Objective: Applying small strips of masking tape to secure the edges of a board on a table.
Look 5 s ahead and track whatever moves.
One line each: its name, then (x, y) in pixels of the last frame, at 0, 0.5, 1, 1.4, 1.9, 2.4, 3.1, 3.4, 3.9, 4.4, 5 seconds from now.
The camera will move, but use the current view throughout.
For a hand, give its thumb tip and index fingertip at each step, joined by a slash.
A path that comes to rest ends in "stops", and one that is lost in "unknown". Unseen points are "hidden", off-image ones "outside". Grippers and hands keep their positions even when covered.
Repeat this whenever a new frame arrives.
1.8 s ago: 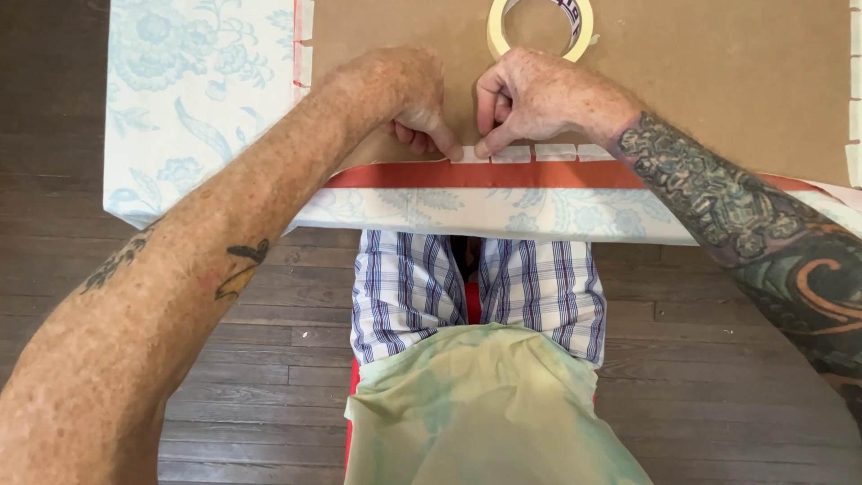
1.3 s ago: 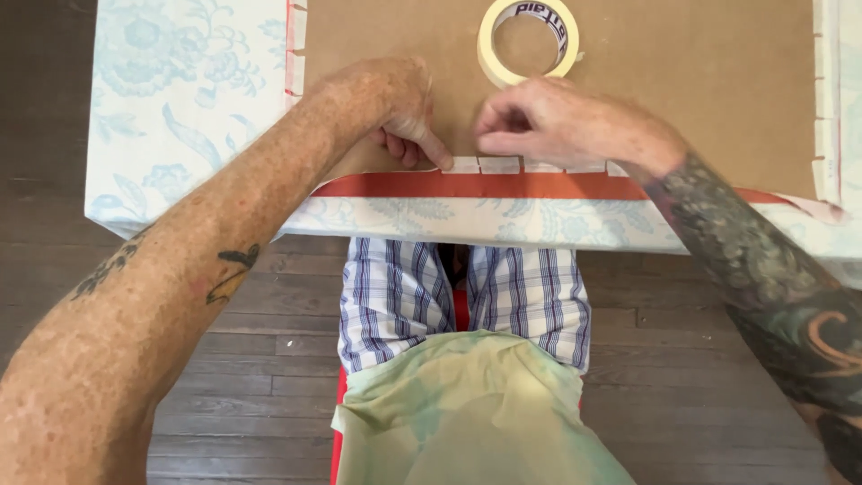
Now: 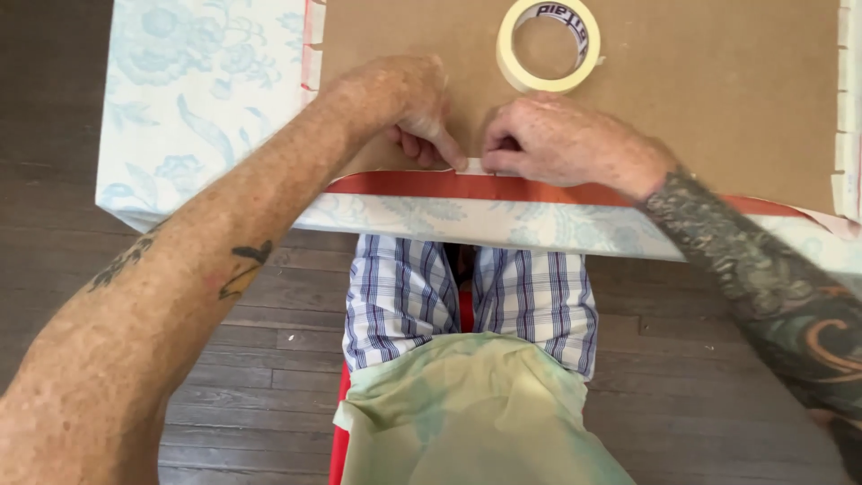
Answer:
masking tape roll: (548, 44) (548, 44) (548, 44) (559, 40) (558, 40) (581, 62) (553, 33) (544, 42) stops
small masking tape strip: hidden hidden hidden hidden (626, 90) (673, 78) (569, 148) (457, 174) (443, 170) (436, 177) (434, 176)
left hand: (461, 176)/(432, 163) (433, 147)/(395, 149) (408, 174)/(404, 133) (552, 107)/(570, 62) (596, 85)/(614, 61) (640, 68)/(629, 65) (518, 68)/(542, 48) (436, 194)/(429, 152) (433, 173)/(436, 163) (426, 173)/(427, 140) (424, 178)/(425, 137)
right hand: (478, 168)/(491, 169) (470, 169)/(476, 171) (588, 97)/(578, 113) (595, 89)/(619, 26) (650, 106)/(655, 72) (645, 68)/(652, 60) (562, 171)/(561, 136) (452, 195)/(448, 112) (442, 169)/(444, 160) (438, 177)/(440, 136) (434, 178)/(443, 137)

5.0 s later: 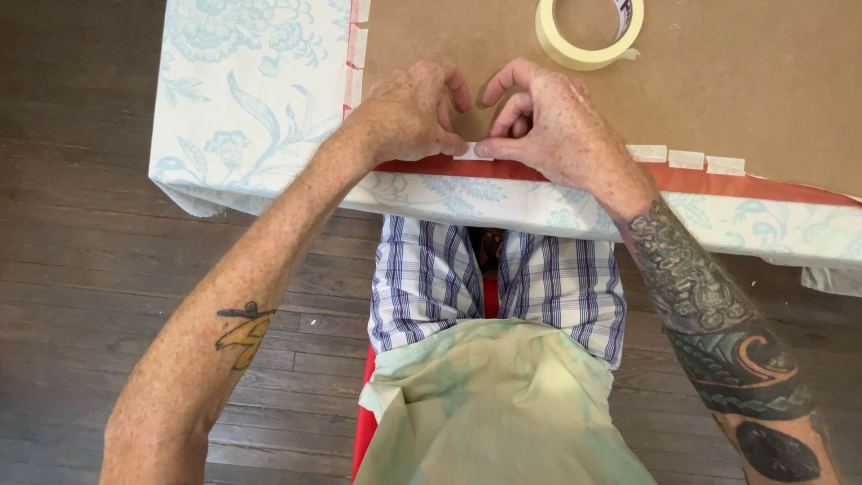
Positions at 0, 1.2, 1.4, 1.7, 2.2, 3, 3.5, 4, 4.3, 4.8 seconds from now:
left hand: (461, 155)/(463, 114) (450, 151)/(466, 131) (451, 150)/(469, 154) (460, 149)/(458, 161) (463, 157)/(460, 155) (452, 157)/(446, 142) (450, 156)/(434, 136) (454, 158)/(437, 136) (455, 158)/(438, 142) (459, 153)/(427, 146)
right hand: (473, 153)/(484, 112) (491, 157)/(477, 127) (508, 150)/(482, 125) (480, 162)/(483, 145) (477, 160)/(494, 157) (474, 151)/(485, 150) (471, 152)/(486, 149) (476, 153)/(485, 145) (475, 158)/(487, 129) (479, 149)/(493, 125)

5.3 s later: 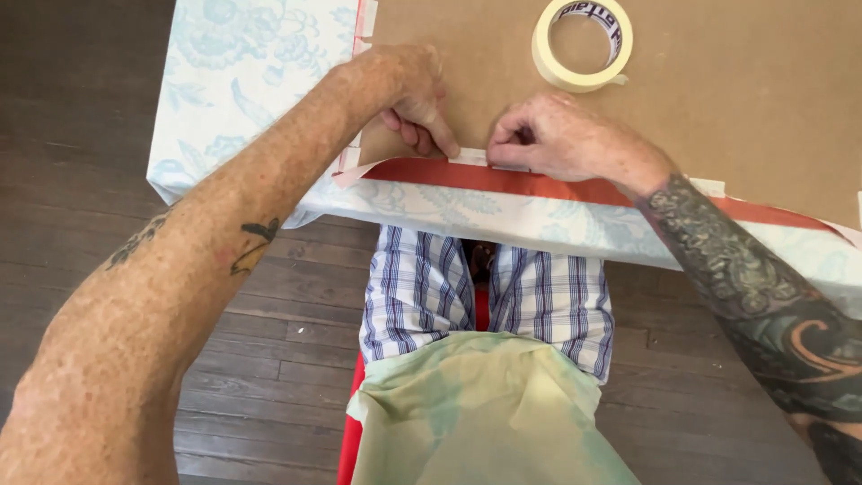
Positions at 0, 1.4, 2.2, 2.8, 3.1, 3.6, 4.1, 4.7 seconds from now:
masking tape roll: (582, 43) (582, 43) (582, 43) (582, 43) (589, 39) (610, 59) (626, 69) (617, 49)
small masking tape strip: hidden hidden hidden hidden hidden (665, 108) (694, 84) (626, 134)
left hand: (457, 162)/(432, 154) (354, 180)/(355, 165) (365, 160)/(351, 153) (438, 118)/(440, 76) (585, 108)/(618, 64) (650, 108)/(651, 98) (673, 79)/(663, 82) (663, 125)/(689, 23)
right hand: (490, 157)/(499, 168) (449, 150)/(464, 158) (643, 124)/(635, 119) (638, 126)/(648, 97) (615, 103)/(647, 66) (670, 116)/(676, 82) (679, 82)/(681, 75) (622, 150)/(638, 117)

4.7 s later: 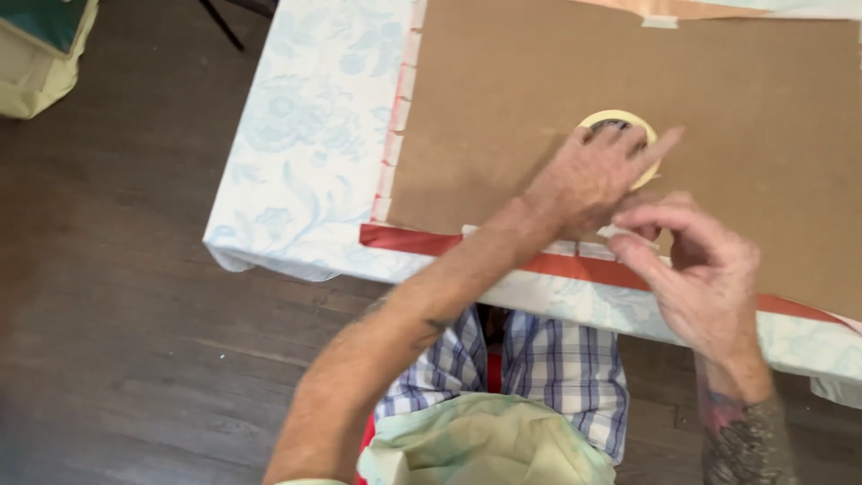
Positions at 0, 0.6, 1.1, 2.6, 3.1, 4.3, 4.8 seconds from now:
masking tape roll: (616, 147) (598, 161) stops
small masking tape strip: (613, 232) (440, 235) (436, 236) stops
left hand: (660, 215)/(677, 131) (435, 235)/(438, 229) (436, 225)/(439, 227) (434, 236)/(425, 233) (400, 229)/(424, 235) (424, 237)/(430, 227) (418, 234)/(426, 229)
right hand: (610, 245)/(622, 219) (439, 238)/(443, 230) (441, 231)/(448, 231) (434, 239)/(446, 232) (466, 234)/(447, 234) (441, 237)/(457, 236) (439, 236)/(450, 232)

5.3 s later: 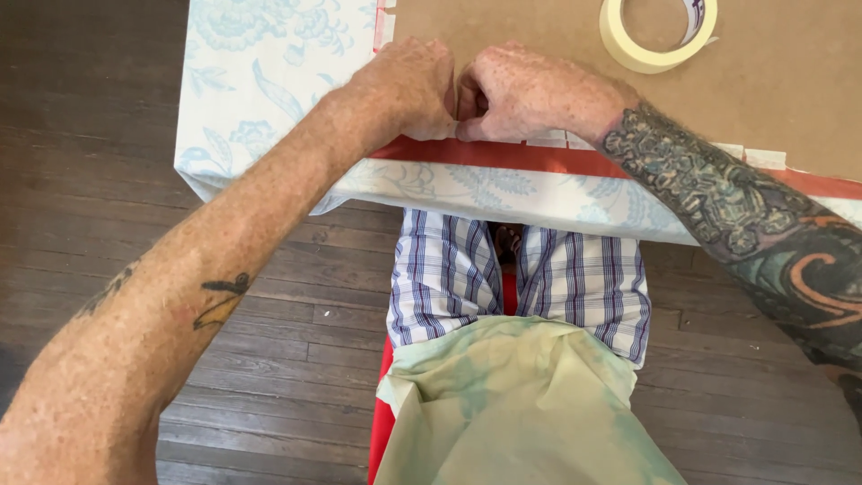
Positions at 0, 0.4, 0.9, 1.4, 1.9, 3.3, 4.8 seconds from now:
left hand: (437, 123)/(426, 122) (436, 138)/(426, 119) (436, 143)/(410, 114) (431, 135)/(415, 104) (428, 132)/(414, 99) (429, 131)/(415, 99) (345, 158)/(329, 126)
right hand: (459, 136)/(474, 136) (464, 138)/(475, 127) (471, 139)/(486, 106) (467, 119)/(484, 103) (454, 139)/(487, 97) (495, 119)/(506, 130) (373, 143)/(351, 112)

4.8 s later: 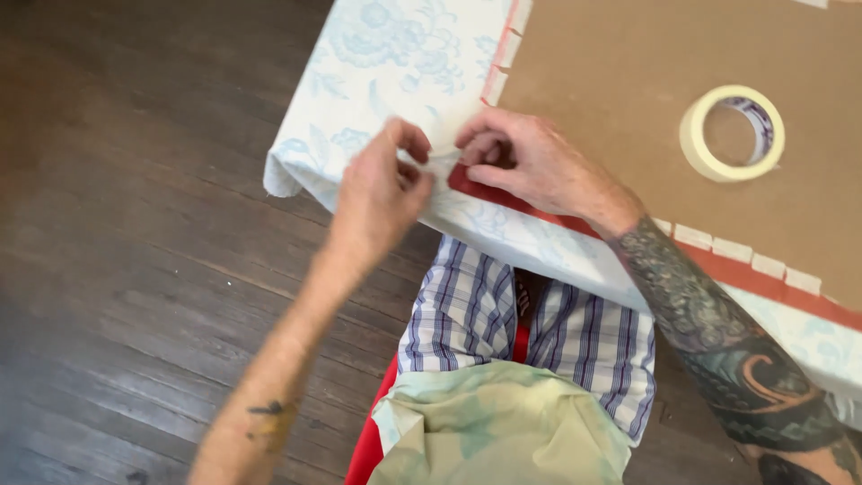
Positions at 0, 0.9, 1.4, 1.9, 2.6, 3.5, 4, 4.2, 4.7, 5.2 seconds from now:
masking tape roll: (731, 133) (731, 133) (731, 133) (731, 133) (731, 133) (799, 162) (808, 149) (786, 137) (771, 149) (771, 149)
small masking tape strip: hidden hidden hidden hidden hidden (851, 215) outside (847, 197) (523, 184) (518, 174)
left hand: (429, 183)/(426, 154) (468, 192)/(460, 182) (455, 189)/(461, 176) (458, 175)/(454, 156) (664, 193)/(703, 165) (832, 205)/(820, 203) (803, 200)/(846, 194) (818, 204)/outside (525, 194)/(522, 165) (524, 183)/(515, 168)
right hand: (466, 179)/(454, 148) (466, 191)/(460, 172) (461, 169)/(466, 167) (456, 165)/(466, 155) (759, 206)/(807, 165) (828, 213)/(843, 205) outside (856, 204)/outside (522, 184)/(521, 179) (508, 176)/(527, 154)

